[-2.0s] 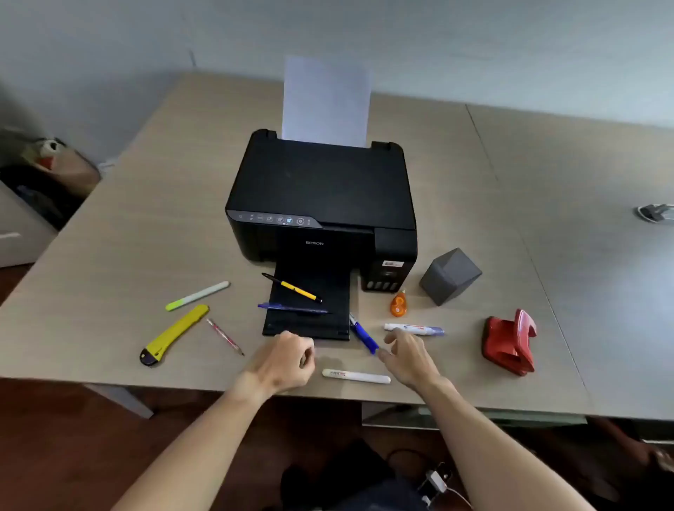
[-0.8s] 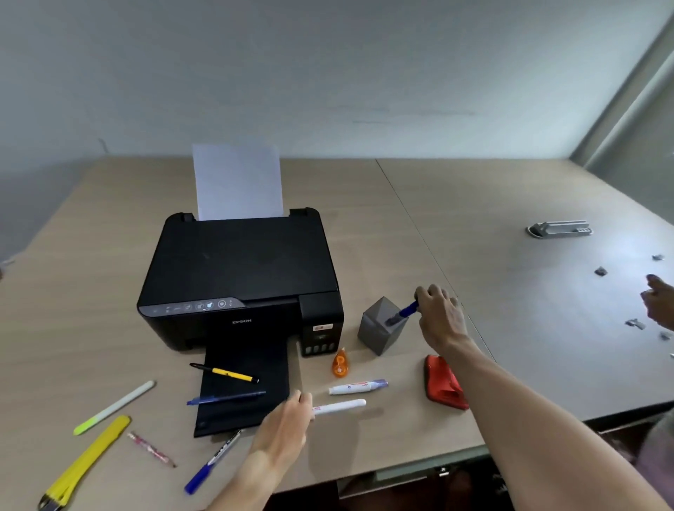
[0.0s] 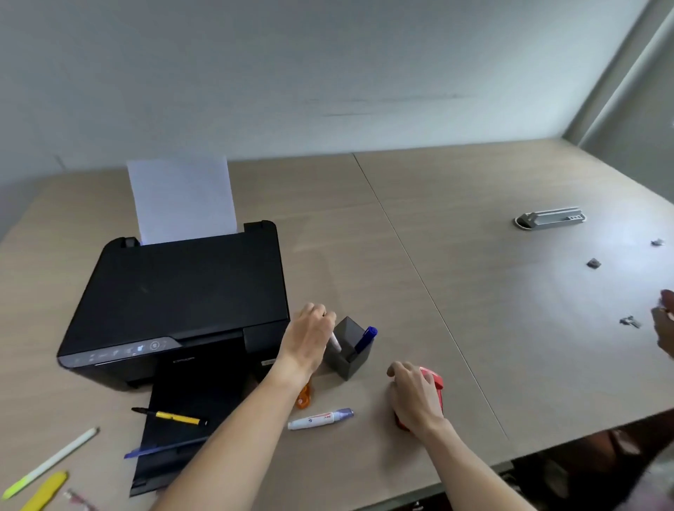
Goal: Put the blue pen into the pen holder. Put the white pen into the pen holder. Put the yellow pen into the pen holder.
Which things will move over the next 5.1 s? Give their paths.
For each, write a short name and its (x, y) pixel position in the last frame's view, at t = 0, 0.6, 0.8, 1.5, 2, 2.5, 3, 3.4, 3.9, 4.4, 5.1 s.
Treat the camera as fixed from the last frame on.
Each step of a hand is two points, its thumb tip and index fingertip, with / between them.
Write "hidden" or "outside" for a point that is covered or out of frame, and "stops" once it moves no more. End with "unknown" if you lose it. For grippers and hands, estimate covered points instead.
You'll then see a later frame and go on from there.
white pen with red end: (334, 340) (356, 347) stops
white and blue correction pen: (320, 419) (320, 419) (323, 422) (361, 334) stops
orange correction tape: (303, 396) (303, 396) (303, 396) (311, 398) (340, 346) (337, 347) hidden hidden hidden hidden hidden
white marker with blue cap: outside outside outside outside outside outside outside (168, 510) (291, 487) (305, 384) (346, 344)
thin blue ballpoint pen: (166, 447) (166, 447) (166, 447) (166, 447) (166, 447) (166, 447) (166, 447) (174, 454) (360, 361) (361, 333) (362, 331)
left hand: (321, 334)/(329, 328) (285, 421)/(300, 410) (273, 420)/(298, 390) (297, 418)/(305, 408) (338, 350)/(340, 337) (308, 414)/(325, 402) outside outside (271, 490)/(267, 490) (304, 379)/(309, 371) (336, 357)/(342, 352)
right hand: (400, 381)/(391, 372) (349, 417)/(344, 403) (353, 423)/(351, 416) (368, 331)/(373, 334) (411, 348)/(405, 350) (368, 406)/(366, 409) (241, 421)/(242, 422) (210, 451)/(208, 450) (395, 352)/(388, 351) (385, 336)/(367, 317) (403, 388)/(399, 386)

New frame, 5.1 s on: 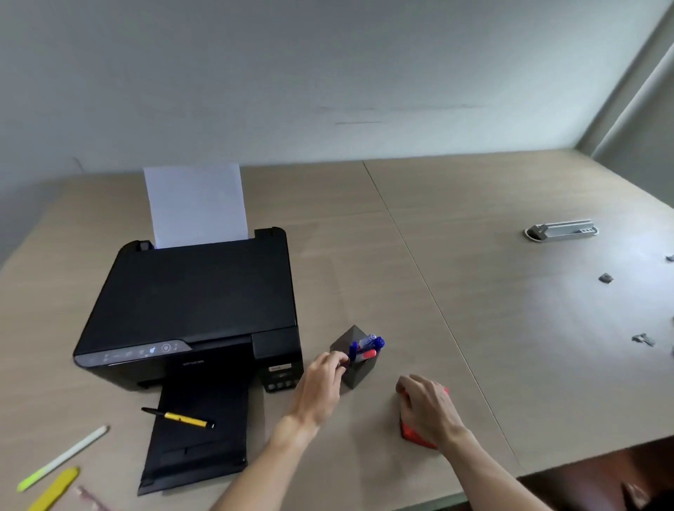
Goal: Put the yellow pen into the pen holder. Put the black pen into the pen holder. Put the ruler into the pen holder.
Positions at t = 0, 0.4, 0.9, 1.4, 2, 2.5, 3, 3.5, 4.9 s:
yellow and black pen: (180, 418) (180, 418) (175, 418) (227, 418) (372, 346) (362, 356) (355, 351) stops
pink patterned pencil: (92, 500) (92, 500) outside (129, 503) outside (301, 429) (341, 351) (341, 359) hidden
yellow utility knife: (49, 494) (49, 494) (49, 494) (49, 494) (49, 494) (49, 494) (49, 494) (49, 494) (30, 508)
left hand: (342, 366)/(347, 361) (230, 421)/(232, 430) outside/(68, 507) outside (153, 506)/outside (283, 424)/(284, 434) (323, 348)/(335, 346) (329, 357)/(337, 354) outside
right hand: (408, 400)/(404, 398) (294, 402)/(296, 410) (190, 440)/(198, 422) (258, 425)/(246, 423) (399, 361)/(388, 344) (374, 356)/(358, 339) (415, 360)/(399, 345) (392, 368)/(388, 368) (101, 455)/(86, 451)

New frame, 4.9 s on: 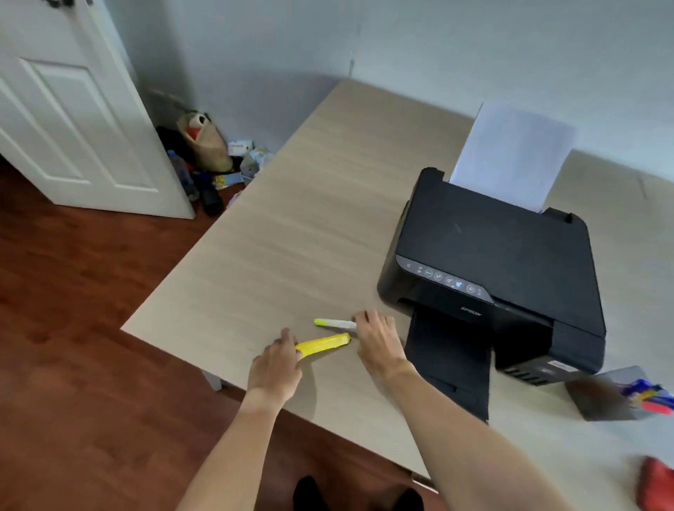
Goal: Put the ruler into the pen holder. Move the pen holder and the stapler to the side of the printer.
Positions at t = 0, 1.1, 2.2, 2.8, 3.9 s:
white and neon yellow highlighter: (342, 325) outside hidden hidden hidden
yellow utility knife: (314, 347) (672, 377) outside hidden hidden
dark gray pen holder: (611, 395) (611, 395) (625, 398) (591, 349) (584, 320)
red hole punch: (658, 486) (658, 486) outside (672, 486) (625, 343)
left hand: (297, 351)/(293, 345) outside outside/(661, 378) (620, 342)/(629, 326) (607, 309)/(620, 294)
right hand: (375, 342)/(361, 330) outside outside outside (660, 344)/(646, 330)

